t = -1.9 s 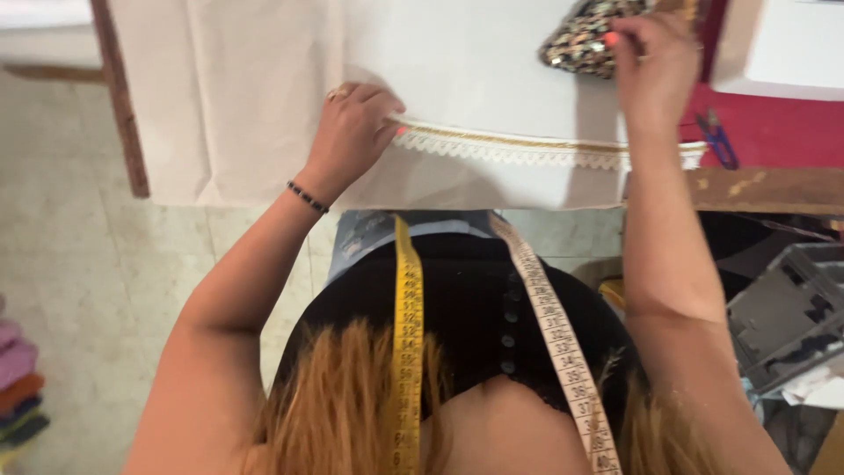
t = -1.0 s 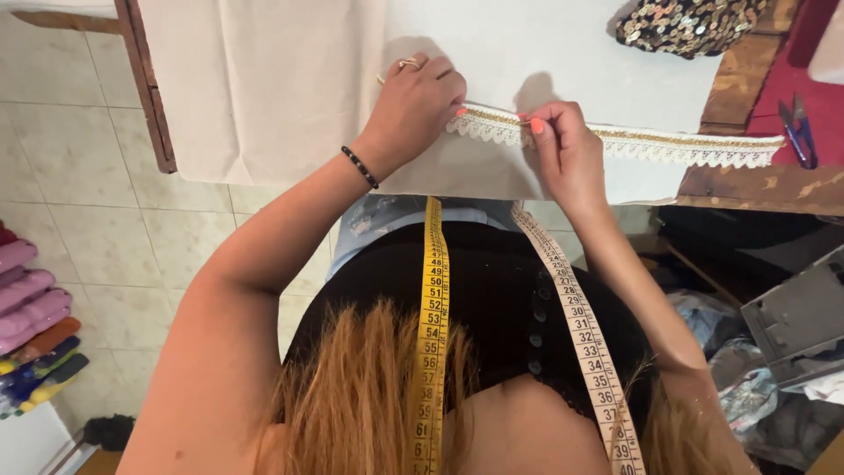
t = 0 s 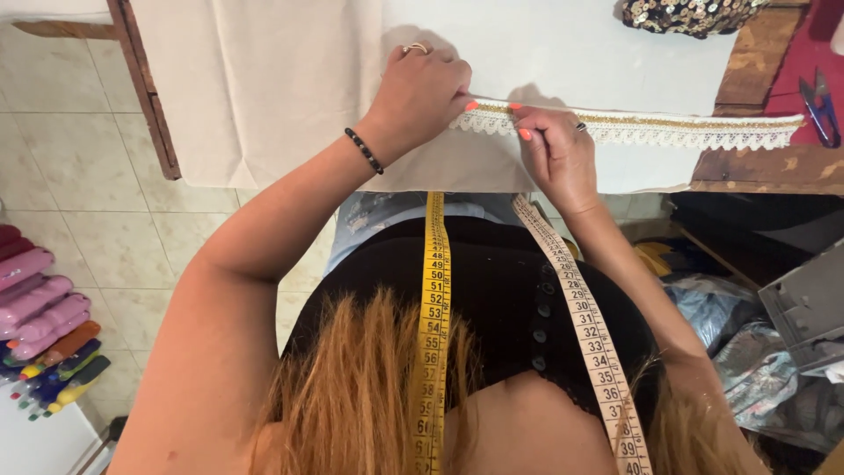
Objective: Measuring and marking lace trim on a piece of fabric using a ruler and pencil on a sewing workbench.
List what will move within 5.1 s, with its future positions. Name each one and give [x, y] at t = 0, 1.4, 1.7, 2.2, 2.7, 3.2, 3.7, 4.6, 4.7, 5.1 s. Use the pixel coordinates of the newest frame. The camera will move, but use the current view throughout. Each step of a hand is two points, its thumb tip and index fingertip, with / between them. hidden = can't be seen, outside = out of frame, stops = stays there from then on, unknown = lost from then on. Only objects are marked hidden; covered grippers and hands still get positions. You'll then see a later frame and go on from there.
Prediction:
white lace trim with gold braid: [625, 129] [625, 128] [622, 127] [619, 126] [621, 126] [589, 123] [567, 122] [590, 138] [603, 139] [605, 138]
left hand: [461, 90]/[447, 100] [446, 96]/[450, 113] [449, 98]/[455, 118] [443, 102]/[452, 118] [454, 105]/[458, 117] [437, 101]/[423, 115] [398, 107]/[393, 106] [420, 96]/[397, 92] [432, 100]/[416, 82] [459, 157]/[448, 148]
right hand: [524, 128]/[522, 124] [527, 103]/[518, 102] [498, 110]/[498, 113] [496, 111]/[498, 113] [501, 114]/[505, 116] [752, 92]/[745, 95] [751, 87]/[745, 84] [787, 124]/[788, 128] [803, 128]/[800, 128] [639, 98]/[629, 97]

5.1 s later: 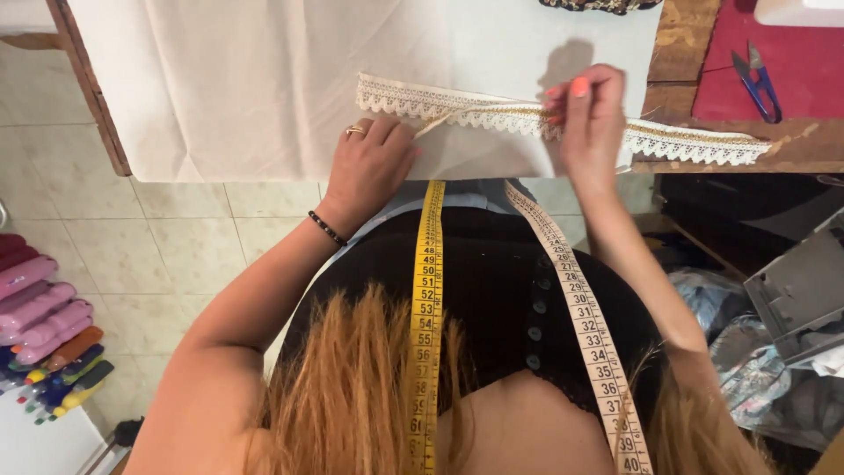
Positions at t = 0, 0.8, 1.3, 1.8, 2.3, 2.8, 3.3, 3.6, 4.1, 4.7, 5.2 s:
left hand: [415, 149]/[402, 140] [394, 114]/[387, 124] [391, 81]/[374, 81] [379, 89]/[371, 87] [373, 80]/[365, 78] [370, 86]/[365, 75] [346, 72]/[345, 64] [382, 80]/[376, 84] [386, 82]/[386, 92] [393, 83]/[387, 92] [392, 87]/[390, 96]
right hand: [582, 80]/[574, 80] [570, 91]/[565, 91] [570, 93]/[568, 91] [458, 89]/[463, 87] [456, 105]/[455, 100] [426, 78]/[426, 81] [423, 99]/[419, 98] [420, 98]/[420, 98] [422, 90]/[424, 91] [425, 94]/[428, 97] [426, 97]/[433, 98]

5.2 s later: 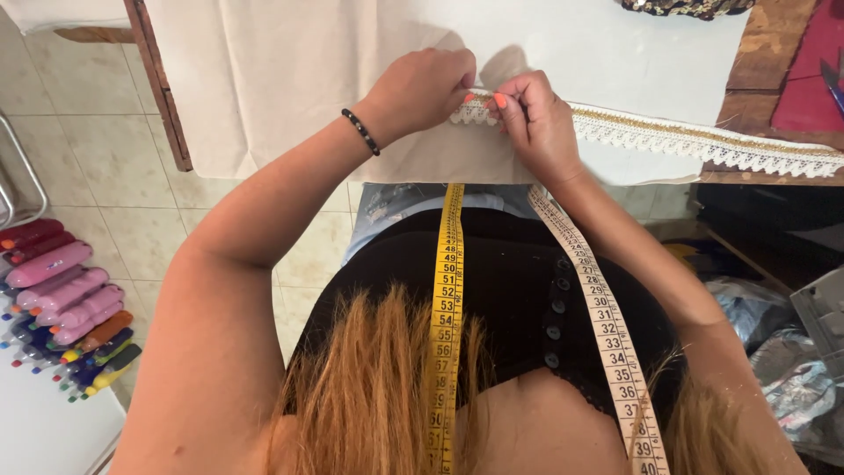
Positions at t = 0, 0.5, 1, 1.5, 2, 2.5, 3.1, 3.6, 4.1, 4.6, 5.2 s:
left hand: [458, 84]/[454, 93] [457, 90]/[454, 97] [456, 92]/[452, 101] [463, 92]/[454, 101] [464, 96]/[460, 102] [464, 96]/[460, 102] [470, 97]/[469, 104] [476, 96]/[470, 106] [471, 103]/[477, 113] [470, 89]/[474, 105] [445, 83]/[435, 82]
right hand: [501, 95]/[505, 97] [495, 97]/[500, 100] [499, 96]/[500, 97] [506, 95]/[509, 99] [491, 103]/[506, 106] [491, 104]/[506, 102] [486, 106]/[493, 110] [491, 104]/[497, 108] [498, 103]/[499, 105] [527, 108]/[525, 90] [537, 177]/[557, 101]

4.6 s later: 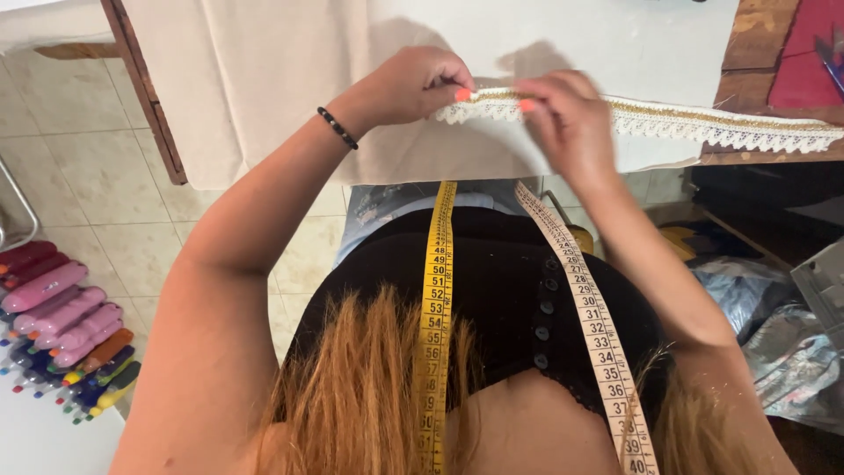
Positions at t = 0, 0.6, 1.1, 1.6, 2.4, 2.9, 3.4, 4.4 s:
white lace trim with gold braid: [637, 119] [634, 118] [624, 117] [617, 118] [628, 120] [583, 106] [594, 102] [596, 86]
left hand: [461, 89]/[466, 104] [436, 83]/[426, 83] [425, 82]/[424, 80] [419, 87]/[415, 79] [427, 77]/[427, 73] [379, 87]/[377, 71] [419, 50]/[401, 13] [724, 1]/outside
right hand: [520, 104]/[516, 86] [533, 172]/[549, 95] [524, 144]/[521, 104] [493, 153]/[490, 93] [462, 138]/[459, 77] [671, 124]/[712, 82] [798, 28]/outside [768, 4]/outside

